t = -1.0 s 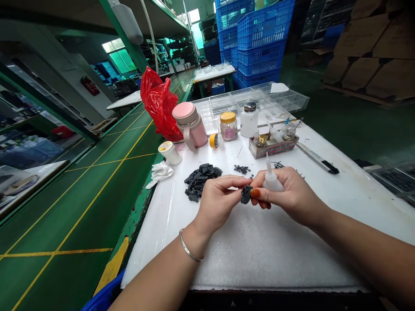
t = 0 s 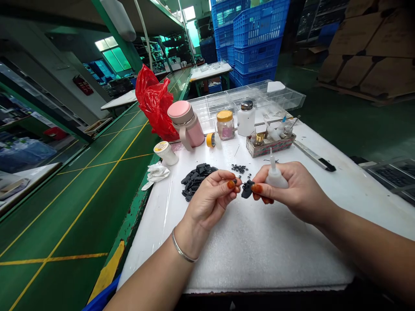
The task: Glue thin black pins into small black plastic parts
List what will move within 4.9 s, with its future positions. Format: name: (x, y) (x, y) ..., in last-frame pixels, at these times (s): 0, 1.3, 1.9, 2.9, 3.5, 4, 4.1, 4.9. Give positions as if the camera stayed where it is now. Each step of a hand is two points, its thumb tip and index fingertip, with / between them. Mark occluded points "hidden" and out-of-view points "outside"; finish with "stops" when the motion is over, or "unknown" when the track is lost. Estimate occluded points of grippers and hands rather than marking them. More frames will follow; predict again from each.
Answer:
small white glue bottle: (276, 177) (275, 180) (274, 180) (274, 181) (271, 185) (268, 187) (267, 188) (271, 181)
tiny black clip: (235, 181) (242, 187) (242, 187) (241, 189) hidden hidden hidden hidden
left hand: (239, 184)/(233, 178) (244, 186)/(237, 181) (245, 187)/(237, 183) (242, 187)/(238, 184) (241, 188)/(238, 188) (244, 189)/(239, 189) (245, 191)/(240, 191) (241, 185)/(238, 185)
right hand: (248, 192)/(255, 196) (245, 191)/(257, 199) (246, 192)/(257, 198) (249, 190)/(258, 202) (249, 194)/(256, 204) (250, 193)/(257, 204) (251, 194)/(257, 205) (246, 190)/(252, 195)

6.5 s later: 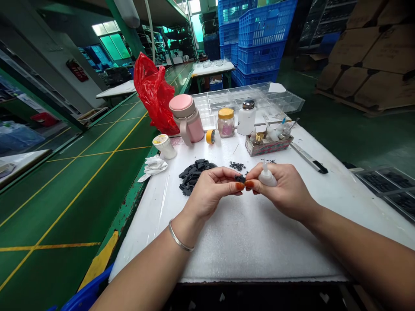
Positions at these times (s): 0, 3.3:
left hand: (248, 187)/(241, 179) (213, 166)/(213, 164)

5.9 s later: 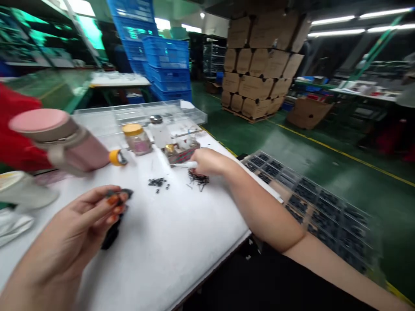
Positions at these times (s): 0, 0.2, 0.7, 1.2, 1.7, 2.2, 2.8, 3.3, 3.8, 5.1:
small white glue bottle: (188, 165) (192, 167) (187, 164) (159, 194) (161, 190) (163, 192) (163, 193) (162, 196) (156, 192) (153, 194)
black plastic part: (126, 194) (113, 196) (128, 201) (135, 205) (135, 203) (137, 205) (135, 204) (136, 205) (134, 208) (132, 210)
left hand: (124, 203)/(119, 189) (126, 204)/(125, 186) (134, 207)/(137, 192) (143, 212)/(152, 197) (140, 209)/(146, 197) (148, 213)/(143, 205) (142, 207)/(140, 206) (144, 208)/(142, 207) (143, 211)/(139, 209) (139, 213)/(140, 210)
right hand: (198, 171)/(193, 171) (197, 173)/(195, 174) (186, 175)/(183, 178) (142, 206)/(150, 210) (142, 198)/(154, 205) (150, 200)/(157, 205) (149, 200)/(157, 206) (150, 202)/(154, 208) (134, 218)/(143, 200) (126, 215)/(144, 205)

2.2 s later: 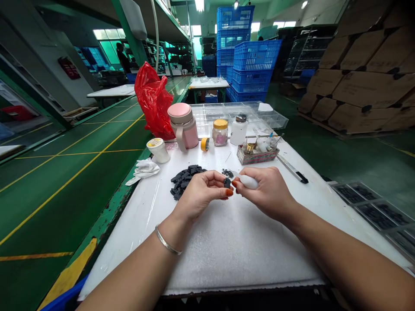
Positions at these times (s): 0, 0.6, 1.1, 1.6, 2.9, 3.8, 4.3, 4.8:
small white glue bottle: (248, 181) (248, 182) (246, 184) (246, 179) (246, 179) (264, 164) (258, 167) (258, 167)
black plastic part: (227, 183) (226, 182) (226, 183) (226, 184) (226, 185) (220, 179) stops
left hand: (236, 193)/(229, 185) (233, 186)/(227, 184) (233, 188)/(228, 186) (234, 190)/(226, 187) (231, 190)/(226, 188) (224, 182)/(221, 180) (225, 185)/(224, 183) (225, 185)/(223, 184)
right hand: (237, 183)/(239, 190) (236, 183)/(239, 191) (235, 185)/(235, 191) (227, 192)/(232, 181) (226, 188)/(233, 185) (247, 170)/(256, 163) (245, 171)/(248, 169) (245, 172)/(249, 168)

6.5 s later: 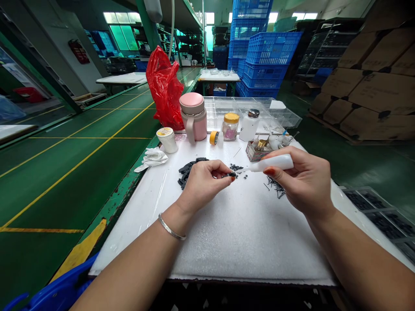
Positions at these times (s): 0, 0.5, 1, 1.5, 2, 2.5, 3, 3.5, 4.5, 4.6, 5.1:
small white glue bottle: (274, 163) (278, 159) (274, 161) (287, 149) (272, 161) (264, 175) (265, 173) (281, 161) (280, 158) stops
black plastic part: (231, 175) (231, 174) (232, 174) (231, 174) (233, 172) (238, 173) (242, 180) (255, 165) (256, 161) stops
left hand: (236, 178)/(233, 177) (236, 178)/(233, 178) (235, 178)/(233, 177) (236, 178)/(233, 176) (238, 178)/(232, 170) (244, 181)/(236, 175) (214, 162)/(213, 161) (222, 183)/(227, 185) (228, 172)/(229, 174) (234, 177)/(238, 180) (232, 176)/(236, 181)
right hand: (259, 169)/(262, 163) (264, 163)/(266, 160) (260, 167)/(263, 163) (293, 145)/(282, 148) (253, 164)/(255, 164) (239, 175)/(244, 179) (242, 181)/(249, 183) (256, 163)/(262, 168) (256, 158)/(262, 164) stops

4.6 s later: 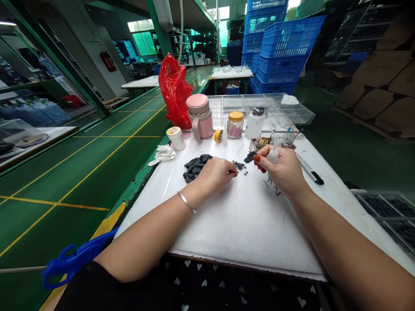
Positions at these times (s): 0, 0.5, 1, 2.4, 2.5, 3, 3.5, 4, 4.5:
small white glue bottle: (273, 155) (272, 155) (268, 158) (266, 169) (265, 169) (263, 169) stops
black plastic part: (250, 157) (249, 157) (245, 161) (239, 174) (238, 174) (236, 176) (236, 176) stops
left hand: (233, 173)/(238, 176) (233, 172)/(236, 177) (239, 163)/(242, 163) (232, 166)/(233, 165) (233, 167)/(233, 166) (237, 169)/(233, 167) (237, 170)/(233, 167) (237, 171)/(234, 168) (239, 177)/(233, 172)
right hand: (249, 156)/(257, 161) (249, 156)/(256, 163) (246, 159)/(253, 165) (239, 173)/(249, 179) (238, 173)/(248, 179) (237, 173)/(247, 182) stops

